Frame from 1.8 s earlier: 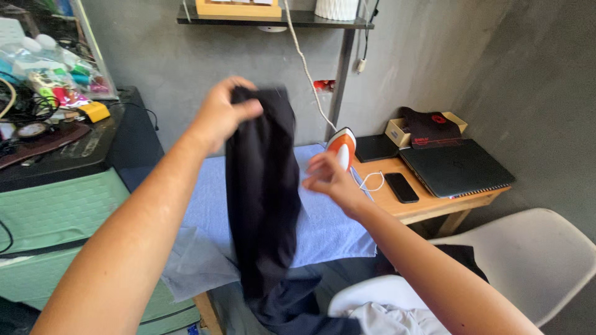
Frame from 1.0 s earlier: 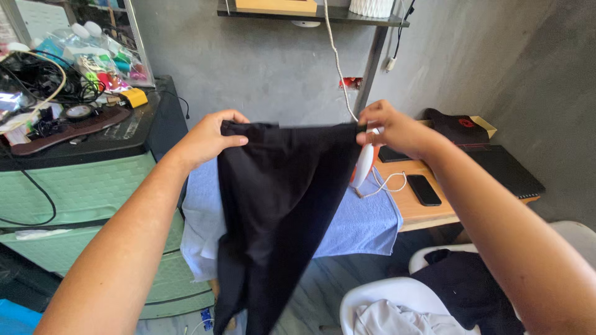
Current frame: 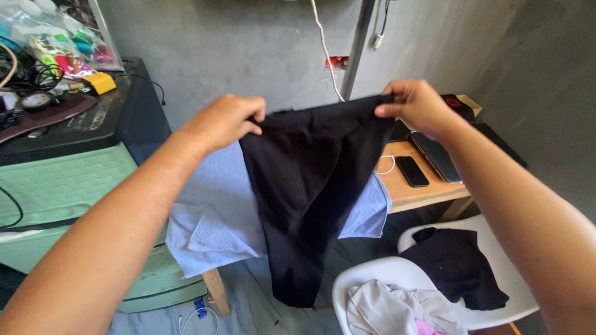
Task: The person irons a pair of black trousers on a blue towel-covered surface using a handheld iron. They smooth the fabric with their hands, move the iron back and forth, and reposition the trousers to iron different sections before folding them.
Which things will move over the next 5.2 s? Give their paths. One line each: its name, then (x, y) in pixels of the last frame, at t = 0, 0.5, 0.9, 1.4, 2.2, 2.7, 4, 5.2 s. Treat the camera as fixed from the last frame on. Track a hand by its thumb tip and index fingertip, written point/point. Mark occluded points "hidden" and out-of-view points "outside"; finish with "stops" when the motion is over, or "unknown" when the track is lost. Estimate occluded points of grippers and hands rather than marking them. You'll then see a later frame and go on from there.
black trousers: (307, 186) (319, 203) (322, 190) (323, 245) (291, 205) (306, 202) (323, 200) (371, 183)
left hand: (259, 129)/(255, 115) (269, 146)/(266, 130) (251, 56)/(248, 54) (254, 198)/(290, 218) (248, 141)/(262, 144) (272, 119)/(281, 131) (273, 122)/(283, 129) (335, 106)/(342, 84)
right hand: (378, 109)/(380, 106) (414, 158)/(403, 145) (343, 216)/(331, 204) (340, 204)/(315, 202) (374, 140)/(362, 142) (371, 146)/(371, 151) (401, 130)/(406, 138) (468, 117)/(461, 100)

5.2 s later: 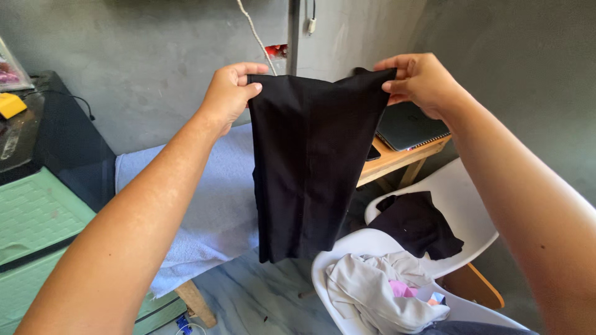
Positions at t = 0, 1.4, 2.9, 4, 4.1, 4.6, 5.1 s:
black trousers: (312, 158) (377, 202) outside outside outside outside outside
left hand: (264, 89)/(268, 67) (342, 148)/(339, 141) outside outside outside outside outside
right hand: (384, 84)/(377, 70) (464, 140)/(468, 135) outside (490, 322)/(500, 314) (495, 320)/(499, 321) outside/(423, 327) outside/(446, 320)

